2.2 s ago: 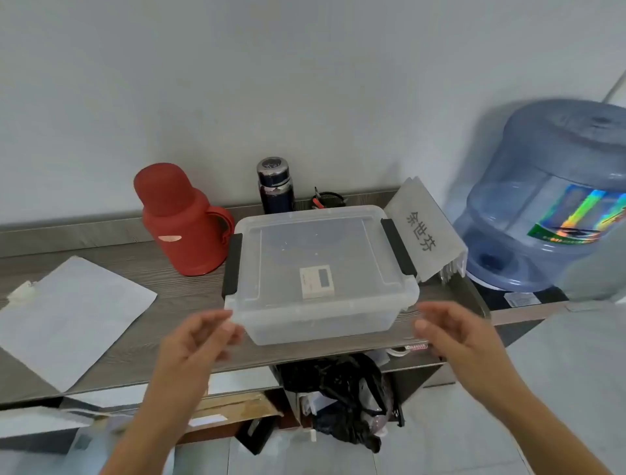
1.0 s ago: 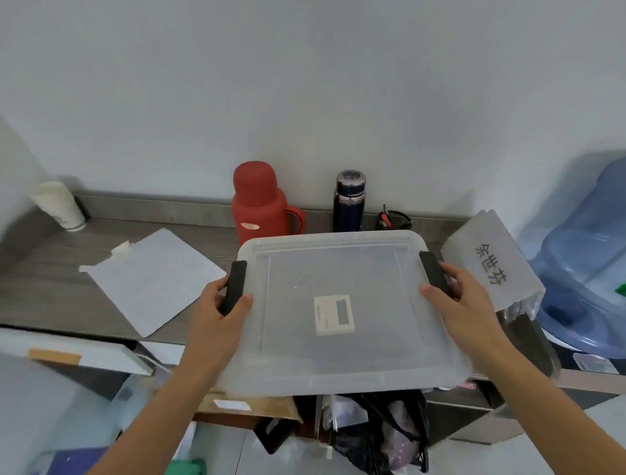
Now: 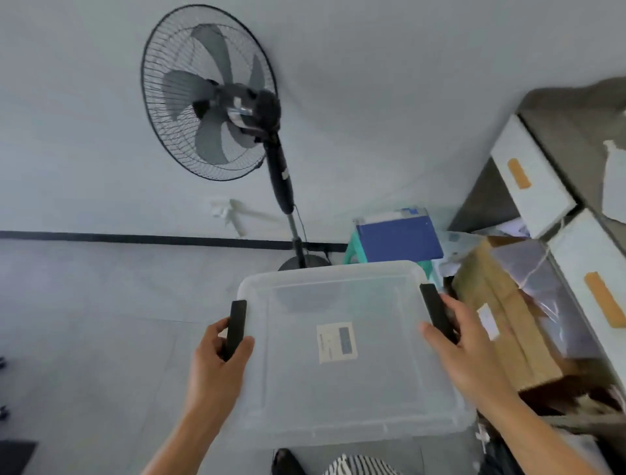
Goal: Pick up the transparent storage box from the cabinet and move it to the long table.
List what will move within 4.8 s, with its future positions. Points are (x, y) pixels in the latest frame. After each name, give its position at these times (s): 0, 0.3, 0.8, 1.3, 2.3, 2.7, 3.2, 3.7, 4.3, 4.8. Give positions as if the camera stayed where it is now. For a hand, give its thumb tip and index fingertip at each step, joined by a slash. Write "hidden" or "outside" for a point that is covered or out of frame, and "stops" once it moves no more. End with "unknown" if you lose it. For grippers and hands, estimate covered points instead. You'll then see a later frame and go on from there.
transparent storage box with black latches: (342, 353) (189, 340) (74, 269) outside outside outside outside outside outside outside
transparent plastic lid: (341, 347) (185, 334) (66, 264) outside outside outside outside outside outside outside
small white digital hygrometer: (336, 342) (183, 332) (66, 264) outside outside outside outside outside outside outside
left hand: (248, 337)/(237, 319) (91, 349)/(83, 336) outside outside outside outside outside outside outside outside
right hand: (420, 323)/(431, 294) (252, 296)/(267, 268) (114, 220)/(123, 202) outside outside outside outside outside outside outside

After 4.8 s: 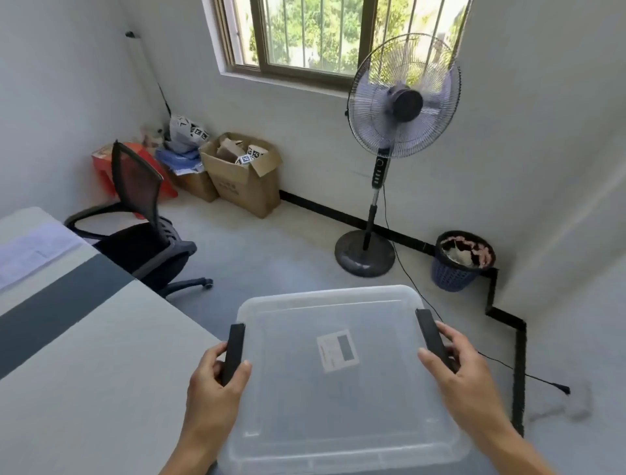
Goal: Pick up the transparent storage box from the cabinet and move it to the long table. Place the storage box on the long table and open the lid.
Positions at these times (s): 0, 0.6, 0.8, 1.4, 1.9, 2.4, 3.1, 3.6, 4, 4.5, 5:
transparent storage box with black latches: (336, 376) (292, 225) (266, 212) (173, 224) (92, 270) (74, 332) (91, 339) (108, 343) stops
transparent plastic lid: (336, 372) (289, 211) (262, 198) (165, 210) (79, 256) (55, 316) (73, 326) (76, 327) (74, 327) outside outside
small white digital hygrometer: (337, 351) (288, 214) (260, 206) (161, 229) (77, 283) (57, 353) (69, 361) (80, 370) stops
left hand: (250, 363)/(240, 344) (233, 207)/(224, 199) (214, 197)/(205, 193) (131, 235)/(117, 240) (56, 295)/(37, 313) (62, 340)/(61, 366) (72, 369)/(84, 380) (88, 370)/(91, 384) (67, 376)/(76, 379) (45, 428)/(56, 455) (54, 397)/(75, 427)
right hand: (418, 349)/(428, 321) (331, 188)/(333, 173) (294, 173)/(294, 162) (173, 176)/(163, 172) (67, 217)/(50, 217) (13, 288)/outside (27, 295)/(3, 308) (19, 287)/(6, 297) (47, 289)/(49, 293) outside outside

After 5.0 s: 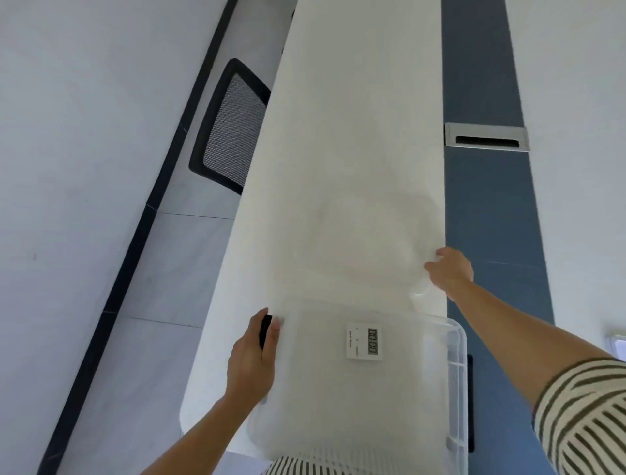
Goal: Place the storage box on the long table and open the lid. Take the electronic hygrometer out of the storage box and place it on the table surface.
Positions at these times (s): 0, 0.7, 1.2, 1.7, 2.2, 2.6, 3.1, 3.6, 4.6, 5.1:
small white digital hygrometer: (364, 342) (363, 344) (404, 377) (396, 364) (409, 401) (412, 381) (409, 394) (412, 403) (476, 381) (556, 400)
left hand: (276, 319)/(270, 307) (275, 321)/(269, 310) (295, 325)/(287, 302) (379, 413)/(368, 340) (403, 471)/(404, 380) (399, 440)/(395, 368) (404, 448)/(386, 412) (390, 450)/(382, 422) (486, 452)/(480, 376) (550, 436)/(543, 381)
right hand: (430, 266)/(436, 260) (370, 362)/(363, 324) (400, 418)/(414, 327) (446, 417)/(473, 333) (464, 397)/(444, 373) (475, 384)/(449, 362) (425, 423)/(451, 395) (432, 425)/(448, 397) (535, 401)/(515, 398) (617, 458)/(593, 370)

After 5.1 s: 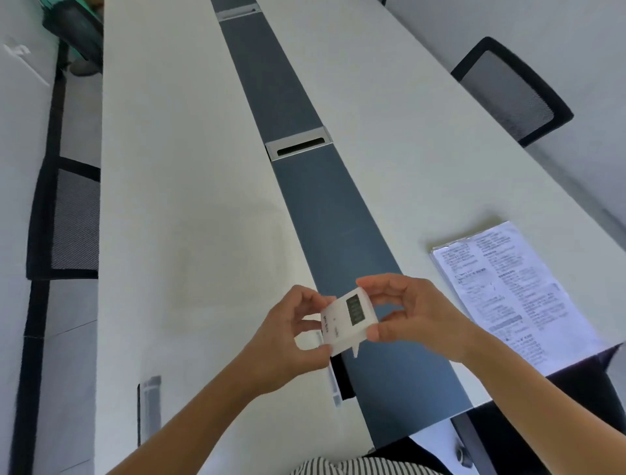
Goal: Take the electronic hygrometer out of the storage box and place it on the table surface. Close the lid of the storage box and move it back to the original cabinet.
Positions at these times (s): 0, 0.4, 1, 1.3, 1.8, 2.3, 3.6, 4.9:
transparent plastic lid: (233, 260) (233, 260) (233, 260) (233, 260) (233, 260) (242, 265) (238, 389) (245, 384)
small white digital hygrometer: (348, 320) (403, 238) (381, 227) stops
left hand: (339, 349)/(328, 312) (315, 306)/(300, 294) (316, 302)/(300, 300) (315, 302)/(300, 298) (227, 326)/(218, 318) (150, 426)/(160, 432) (121, 414)/(134, 391) (148, 416)/(148, 421)
right hand: (367, 339)/(356, 286) (392, 243)/(412, 226) (368, 231)/(395, 217) (365, 232)/(394, 217) (317, 242)/(320, 238) (280, 272)/(300, 268) (309, 366)/(309, 368) (308, 361)/(326, 361)

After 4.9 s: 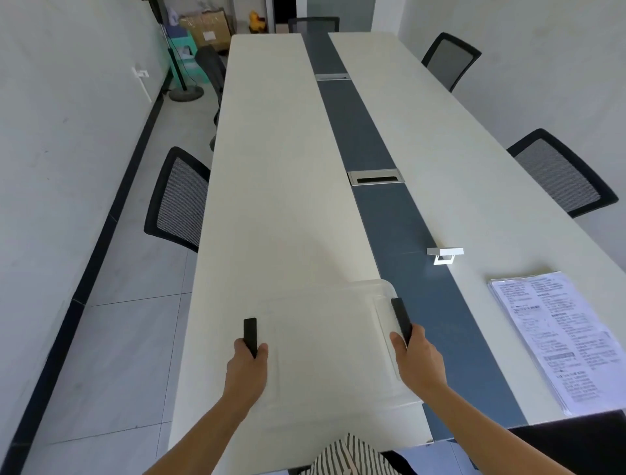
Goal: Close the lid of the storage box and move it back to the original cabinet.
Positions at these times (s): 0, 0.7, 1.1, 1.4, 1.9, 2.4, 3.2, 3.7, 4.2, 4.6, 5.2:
transparent storage box with black latches: (330, 351) (300, 385) outside outside outside outside (35, 121) (79, 62) (105, 32) (132, 17) outside
transparent plastic lid: (330, 346) (299, 381) outside outside outside outside (26, 112) (75, 56) (99, 23) (128, 9) outside
left hand: (261, 343)/(256, 349) (213, 393)/(192, 370) outside outside outside outside outside (37, 51)/(34, 49) (74, 20)/(74, 18) (108, 6)/(107, 4) outside
right hand: (395, 331)/(407, 338) (370, 347)/(377, 320) (270, 419)/(272, 376) (139, 469)/(150, 421) outside/(21, 382) outside/(2, 225) (69, 110)/(90, 105) (105, 49)/(118, 45) (125, 23)/(138, 22) (151, 11)/(161, 10) outside

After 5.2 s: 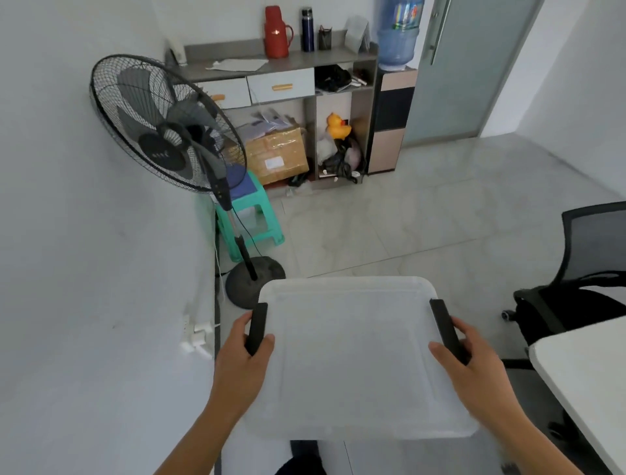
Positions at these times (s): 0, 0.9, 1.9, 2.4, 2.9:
transparent storage box with black latches: (354, 358) (356, 130) (354, 57) (339, 31) (328, 35)
transparent plastic lid: (354, 353) (356, 128) (354, 55) (339, 30) (327, 33)
left hand: (270, 332)/(258, 309) (314, 120)/(306, 115) (327, 50)/(323, 46) (314, 28)/(310, 23) (306, 32)/(301, 29)
right hand: (432, 344)/(443, 319) (395, 121)/(402, 116) (378, 48)/(383, 49) (359, 21)/(362, 19) (344, 25)/(349, 22)

